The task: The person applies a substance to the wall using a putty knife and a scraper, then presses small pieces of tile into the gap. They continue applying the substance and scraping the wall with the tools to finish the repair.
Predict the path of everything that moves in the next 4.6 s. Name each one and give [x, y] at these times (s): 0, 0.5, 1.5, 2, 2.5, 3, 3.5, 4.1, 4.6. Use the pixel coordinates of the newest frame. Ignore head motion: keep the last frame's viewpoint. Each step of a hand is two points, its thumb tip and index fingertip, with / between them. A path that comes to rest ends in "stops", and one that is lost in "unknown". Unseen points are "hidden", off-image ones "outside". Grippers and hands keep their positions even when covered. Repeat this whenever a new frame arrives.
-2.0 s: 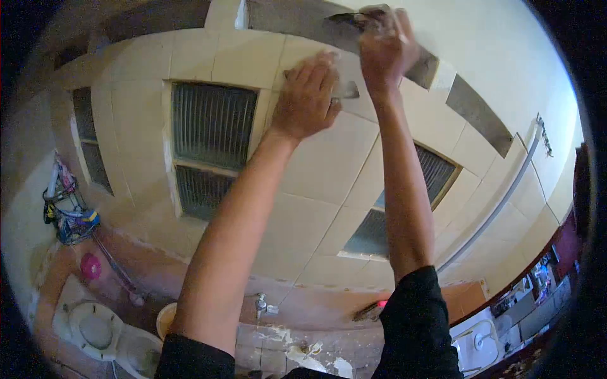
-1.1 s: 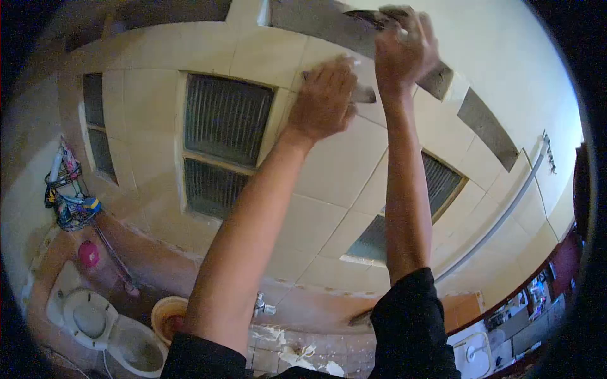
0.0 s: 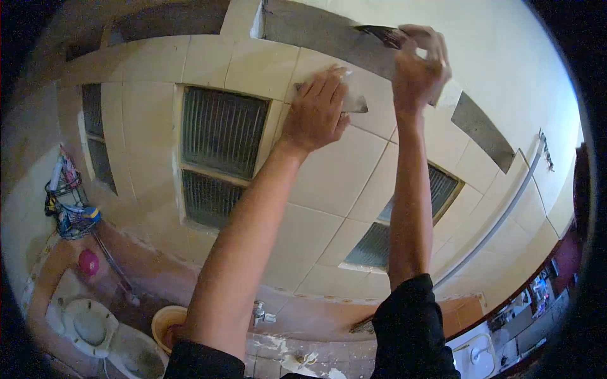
dark-bladed putty knife with handle: [393, 37] [411, 60] [415, 76] [454, 84] [441, 89] [436, 89] [436, 90] [460, 87] [453, 86]
right hand: [405, 41]/[400, 30] [427, 59]/[426, 54] [437, 75]/[434, 69] [474, 88]/[472, 77] [468, 83]/[463, 74] [460, 89]/[458, 80] [462, 91]/[462, 81] [475, 90]/[478, 83] [465, 89]/[464, 81]

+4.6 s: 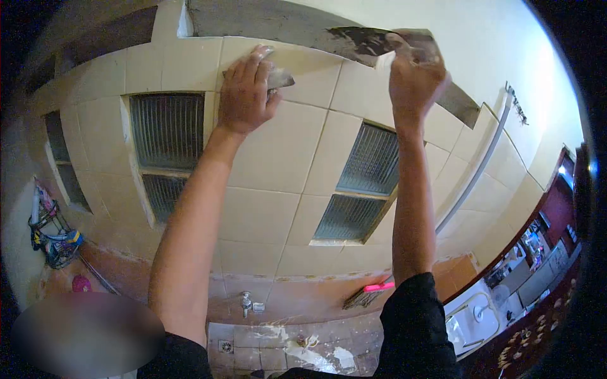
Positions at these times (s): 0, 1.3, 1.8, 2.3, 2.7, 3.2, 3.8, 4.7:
dark-bladed putty knife with handle: [383, 41] [374, 45] [368, 47] [372, 40] [391, 27] [406, 39] [388, 50] [377, 58]
right hand: [397, 40]/[396, 34] [399, 41]/[395, 34] [391, 40]/[389, 32] [396, 34]/[391, 25] [400, 18]/[409, 18] [414, 32]/[424, 38] [389, 50]/[399, 54] [380, 69]/[387, 70]

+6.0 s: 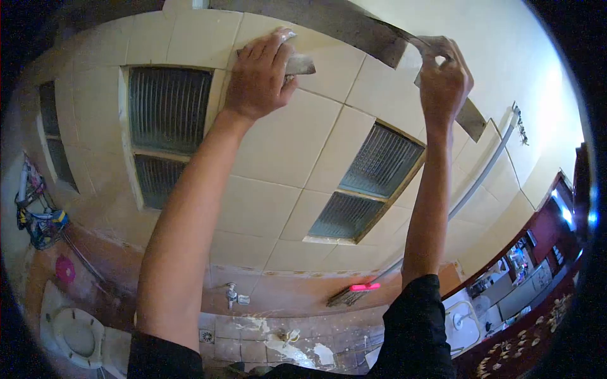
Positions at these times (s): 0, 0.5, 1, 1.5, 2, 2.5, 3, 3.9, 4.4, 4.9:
dark-bladed putty knife with handle: [408, 37] [365, 16] [321, 6] outside outside outside outside outside outside outside
right hand: [424, 43]/[424, 38] [381, 18]/[378, 14] [339, 0]/outside outside outside outside outside outside outside outside

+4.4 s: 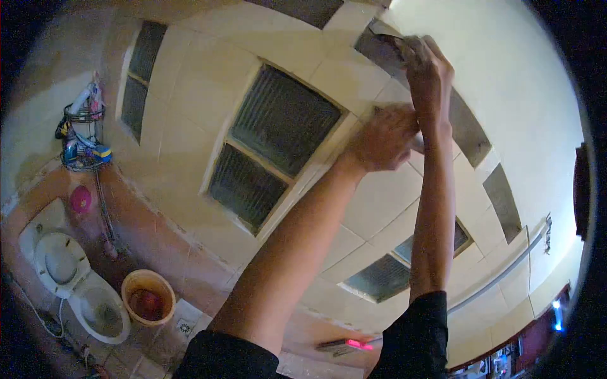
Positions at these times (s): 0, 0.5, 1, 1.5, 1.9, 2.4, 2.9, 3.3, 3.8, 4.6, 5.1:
dark-bladed putty knife with handle: [398, 45] [399, 46] [406, 38] [405, 37] [409, 44] [397, 46] [390, 49] [396, 48] [388, 41] [415, 48] [404, 48]
right hand: [411, 53]/[404, 41] [412, 52]/[407, 41] [423, 49]/[417, 38] [418, 42]/[414, 34] [418, 53]/[413, 46] [403, 45]/[403, 40] [404, 49]/[403, 43] [398, 46]/[401, 46] [400, 37]/[402, 39] [418, 50]/[420, 55] [402, 51]/[407, 57]

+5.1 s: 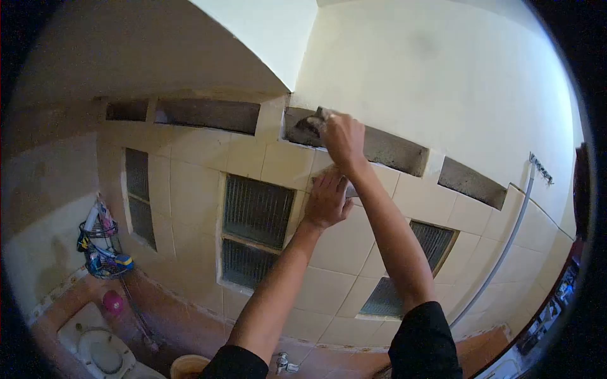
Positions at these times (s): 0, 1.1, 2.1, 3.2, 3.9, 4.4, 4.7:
dark-bladed putty knife with handle: [314, 121] [298, 125] [387, 341] [379, 350] [423, 168] [410, 162] [413, 159]
flat metal scraper: [339, 188] [341, 185] [343, 194] [343, 180] [340, 176] stops
left hand: [350, 200]/[348, 173] [351, 199]/[346, 177] [357, 201]/[345, 186] [353, 185]/[344, 171] [351, 183]/[342, 163] stops
right hand: [313, 126]/[320, 126] [301, 122]/[310, 117] [392, 337]/[397, 337] [383, 359]/[383, 350] [445, 174]/[430, 164] [429, 167]/[421, 161] [421, 158]/[423, 163]

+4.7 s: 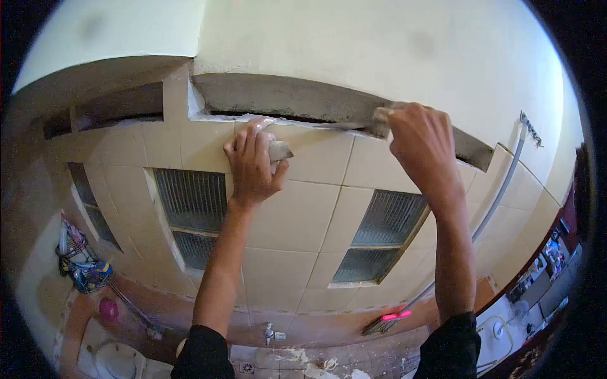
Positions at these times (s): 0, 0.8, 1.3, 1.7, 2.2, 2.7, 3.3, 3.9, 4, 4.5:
dark-bladed putty knife with handle: [370, 121] [379, 127] [381, 127] [370, 110] [320, 111] [330, 107] [287, 99] [270, 99] [258, 106] [256, 105]
flat metal scraper: [269, 151] [270, 150] [280, 173] [287, 197] stops
left hand: [289, 156]/[269, 134] [291, 155]/[269, 136] [296, 176]/[280, 159] [299, 199]/[288, 191] stops
right hand: [382, 119]/[385, 126] [408, 132]/[408, 135] [410, 131]/[396, 126] [395, 117]/[378, 112] [349, 106]/[346, 109] [351, 108]/[347, 110] [311, 95]/[309, 95] [297, 90]/[297, 93] [294, 94]/[291, 96] [286, 91]/[286, 95]

